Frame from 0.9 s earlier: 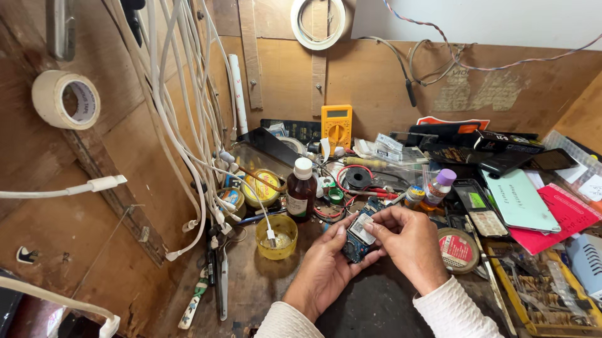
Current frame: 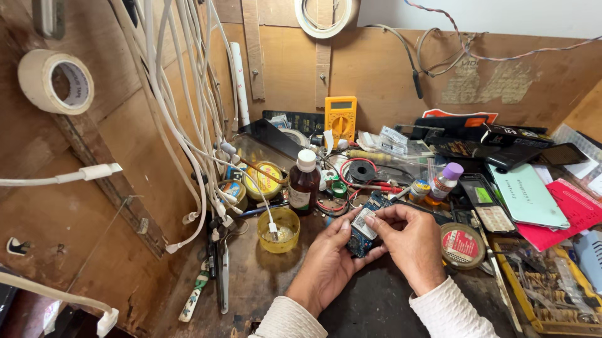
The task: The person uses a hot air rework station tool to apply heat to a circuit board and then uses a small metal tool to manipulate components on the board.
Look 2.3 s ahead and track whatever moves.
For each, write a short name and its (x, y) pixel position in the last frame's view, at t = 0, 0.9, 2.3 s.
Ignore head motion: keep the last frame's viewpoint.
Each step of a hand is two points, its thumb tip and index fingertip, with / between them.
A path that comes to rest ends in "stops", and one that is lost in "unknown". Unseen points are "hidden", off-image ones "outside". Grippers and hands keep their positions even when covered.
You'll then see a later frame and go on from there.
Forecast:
left hand: (345, 221)/(363, 208) (344, 221)/(361, 208) (360, 225)/(370, 217)
right hand: (369, 218)/(372, 219) (368, 220)/(378, 219) (398, 211)/(405, 201)

